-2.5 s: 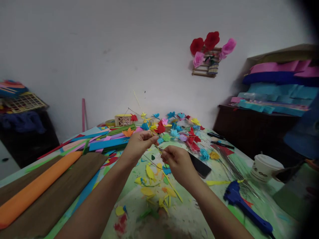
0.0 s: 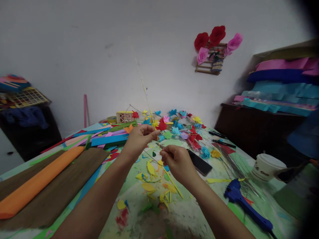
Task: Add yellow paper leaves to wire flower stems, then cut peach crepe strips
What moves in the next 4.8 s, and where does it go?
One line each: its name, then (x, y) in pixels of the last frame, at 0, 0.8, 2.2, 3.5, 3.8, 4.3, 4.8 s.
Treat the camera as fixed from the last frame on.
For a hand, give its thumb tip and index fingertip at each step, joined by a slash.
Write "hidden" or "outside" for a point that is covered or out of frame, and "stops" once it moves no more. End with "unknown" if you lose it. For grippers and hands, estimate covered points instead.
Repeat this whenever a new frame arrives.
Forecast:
yellow-wrapped wire stem: (151, 118) (149, 121) (169, 132) (182, 133) (182, 130) (179, 133) (176, 129)
left hand: (162, 132)/(157, 134) (157, 130)/(153, 131) (177, 149)/(171, 148) (189, 163)/(185, 153) (190, 164)/(183, 150) (186, 164)/(180, 147) (183, 160)/(176, 145)
right hand: (162, 153)/(161, 159) (204, 167)/(203, 170) (179, 171)/(175, 177) (185, 169)/(183, 171) (185, 169)/(183, 170) (185, 168)/(181, 169) (189, 165)/(185, 168)

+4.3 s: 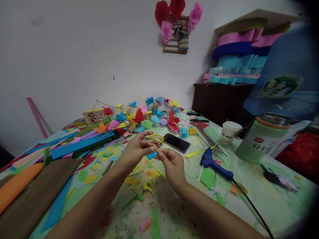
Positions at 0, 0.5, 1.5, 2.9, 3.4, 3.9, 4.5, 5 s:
yellow-wrapped wire stem: (149, 119) (144, 116) (136, 118) (145, 118) (146, 118) (144, 118) (142, 118) (139, 117)
blue hot glue gun: (214, 165) (214, 165) (216, 155) (175, 170) (175, 169) (176, 169) (176, 169) (178, 167)
left hand: (159, 148)/(154, 134) (155, 146)/(149, 132) (148, 143)/(147, 135) (157, 148)/(152, 134) (157, 148)/(153, 135) (155, 146)/(151, 133) (154, 145)/(149, 132) (151, 142)/(146, 130)
right hand: (159, 152)/(156, 154) (163, 148)/(160, 152) (216, 161)/(217, 159) (168, 174)/(177, 179) (169, 173)/(178, 180) (169, 173)/(179, 180) (169, 174)/(179, 181) (172, 171)/(182, 178)

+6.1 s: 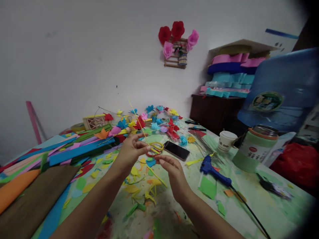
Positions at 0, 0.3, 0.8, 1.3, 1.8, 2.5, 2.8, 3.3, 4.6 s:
yellow-wrapped wire stem: (141, 126) (145, 127) (146, 127) (147, 126) (138, 130) (141, 130) (140, 130) (139, 131) (139, 132)
left hand: (154, 147)/(148, 135) (157, 150)/(152, 138) (161, 153)/(158, 142) (153, 139)/(151, 137) (150, 138)/(148, 138) (150, 139)/(149, 138) (151, 140)/(149, 138) (150, 140)/(147, 140) (151, 141)/(143, 147)
right hand: (159, 160)/(155, 158) (155, 161)/(154, 165) (161, 163)/(162, 167) (161, 164)/(161, 168) (162, 165)/(160, 168) (167, 165)/(164, 163) (165, 165)/(164, 163) (164, 165)/(164, 165) (163, 168)/(160, 171)

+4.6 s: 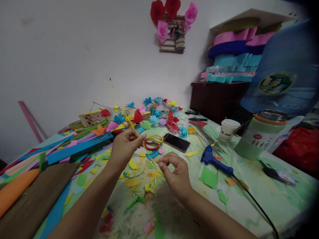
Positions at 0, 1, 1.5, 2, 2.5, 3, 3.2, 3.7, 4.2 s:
left hand: (147, 134)/(139, 141) (147, 134)/(141, 141) (150, 135)/(143, 138) (149, 137)/(145, 135) (149, 135)/(144, 137) (150, 136)/(142, 139) stops

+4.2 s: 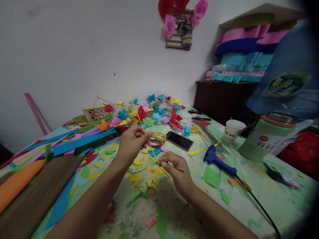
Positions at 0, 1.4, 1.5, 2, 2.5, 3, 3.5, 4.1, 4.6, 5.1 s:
left hand: (154, 133)/(146, 136) (159, 135)/(157, 136) (158, 135)/(157, 135) (155, 132)/(154, 135) (144, 125)/(144, 129) (144, 125)/(143, 130) (145, 126)/(144, 132) (143, 126)/(141, 130) stops
right hand: (161, 162)/(157, 165) (162, 157)/(161, 164) (162, 157)/(160, 164) (160, 158)/(158, 165) (161, 158)/(159, 161) (165, 164)/(162, 165) (167, 168)/(165, 169) (172, 172)/(174, 170) (169, 168)/(169, 165) (221, 165)/(217, 159)

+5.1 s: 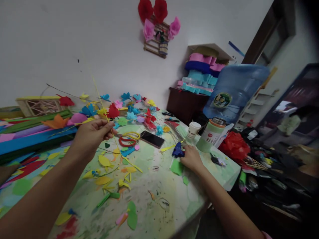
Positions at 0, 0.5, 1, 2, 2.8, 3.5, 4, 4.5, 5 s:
yellow-wrapped wire stem: (107, 119) (107, 118) (108, 117) (109, 119) (108, 119) (86, 112) (81, 108) (88, 110) (93, 110)
blue hot glue gun: (178, 151) (183, 141) (182, 136) (146, 167) (146, 167) (173, 155) (177, 157) stops
wire stem with yellow end: (126, 159) (126, 159) (126, 159) (126, 159) (126, 159) (126, 159) (126, 159) (113, 153) (128, 148)
left hand: (117, 123)/(115, 128) (118, 124)/(117, 129) (120, 124)/(117, 129) (119, 123)/(117, 129) (118, 122)/(116, 128) (99, 112)/(98, 119) (94, 111)/(92, 118) (100, 112)/(99, 119) (106, 115)/(105, 123)
right hand: (184, 156)/(182, 152) (181, 147)/(185, 149) (179, 136)/(177, 143) (144, 176)/(146, 168) (141, 173)/(147, 177) (175, 162)/(178, 156) (124, 159)/(127, 158) (126, 160)/(126, 160) (127, 145)/(127, 149)

